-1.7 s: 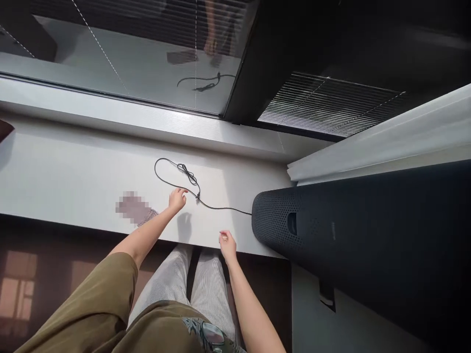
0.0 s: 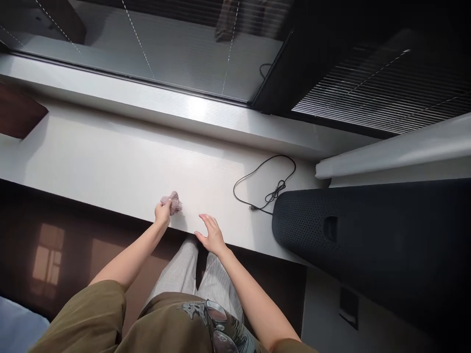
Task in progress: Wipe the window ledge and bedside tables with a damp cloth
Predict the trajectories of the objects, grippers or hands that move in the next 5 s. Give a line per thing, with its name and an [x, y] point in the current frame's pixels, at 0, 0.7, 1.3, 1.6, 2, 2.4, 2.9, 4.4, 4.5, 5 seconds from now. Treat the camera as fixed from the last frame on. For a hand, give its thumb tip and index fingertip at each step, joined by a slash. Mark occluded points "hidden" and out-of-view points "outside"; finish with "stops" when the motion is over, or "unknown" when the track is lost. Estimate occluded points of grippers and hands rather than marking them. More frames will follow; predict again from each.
pink cleaning cloth: [172, 203] hidden hidden hidden hidden hidden hidden hidden hidden [301, 338]

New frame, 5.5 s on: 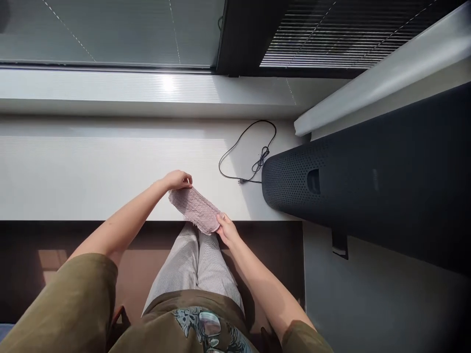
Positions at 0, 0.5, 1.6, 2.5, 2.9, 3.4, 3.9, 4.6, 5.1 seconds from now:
pink cleaning cloth: [196, 209] [201, 191] [108, 191] [130, 177] [128, 173] [134, 183] [153, 153] [158, 191] [79, 202]
left hand: [190, 185]/[190, 184] [204, 201]/[203, 193] [100, 190]/[101, 184] [112, 190]/[110, 183] [115, 190]/[114, 183] [115, 190]/[115, 183] [116, 190]/[116, 184] [71, 198]/[71, 191] [47, 204]/[48, 198]
right hand: [215, 214]/[216, 215] [202, 199]/[199, 191] [107, 200]/[101, 197] [129, 183]/[126, 179] [129, 182]/[126, 179] [131, 183]/[127, 181] [148, 159]/[149, 152] [153, 189]/[160, 182] [78, 206]/[74, 199]

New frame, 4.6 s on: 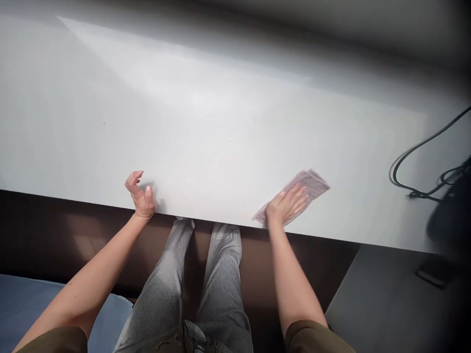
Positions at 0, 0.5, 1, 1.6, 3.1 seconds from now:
pink cleaning cloth: [296, 194] [147, 189] [157, 140] [173, 61] [34, 163]
left hand: [151, 189]/[143, 173] [103, 193]/[99, 179] [113, 181]/[105, 168] [84, 210]/[92, 208] [67, 188]/[77, 188]
right hand: [283, 187]/[299, 177] [147, 196]/[139, 183] unknown

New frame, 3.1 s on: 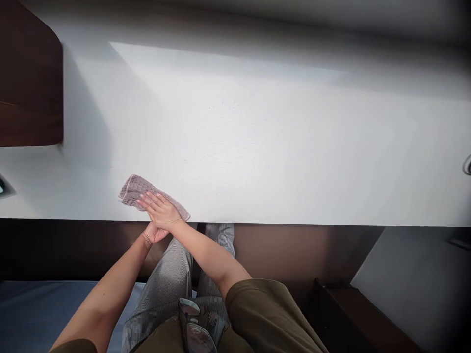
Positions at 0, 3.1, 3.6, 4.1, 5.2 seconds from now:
pink cleaning cloth: [149, 198] [187, 155] [188, 199] [167, 152] [121, 188]
small wooden table: [29, 78] outside [213, 92] [291, 93] [302, 112]
right hand: [149, 218]/[134, 206] [179, 162]/[173, 145] [175, 204]/[164, 192] [161, 164]/[153, 145] [106, 192]/[118, 179]

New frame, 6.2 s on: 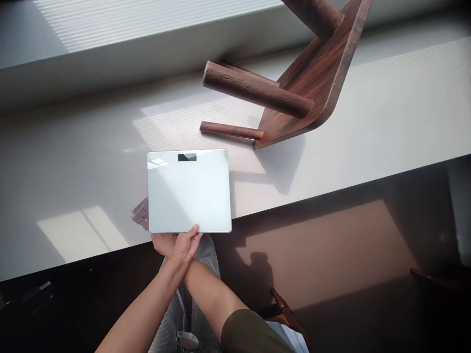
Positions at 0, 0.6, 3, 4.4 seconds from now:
pink cleaning cloth: [141, 214] [153, 217] [53, 278] [87, 189]
white bathroom scale: [189, 191] [204, 185] stops
left hand: [197, 223]/[188, 210] [219, 214]/[216, 215] unknown
right hand: [163, 228]/[165, 210] [149, 234]/[142, 221] [44, 281]/[53, 286] [86, 197]/[90, 193]

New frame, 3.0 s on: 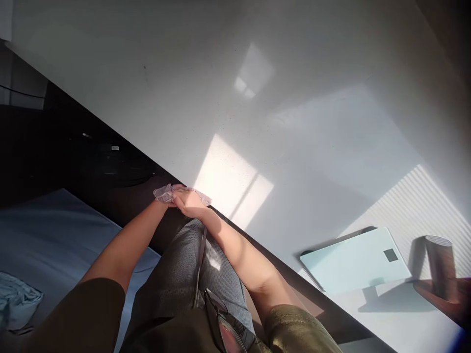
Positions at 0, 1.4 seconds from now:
pink cleaning cloth: [177, 195] [334, 190]
right hand: [173, 195]/[170, 200] [330, 202]/[320, 188]

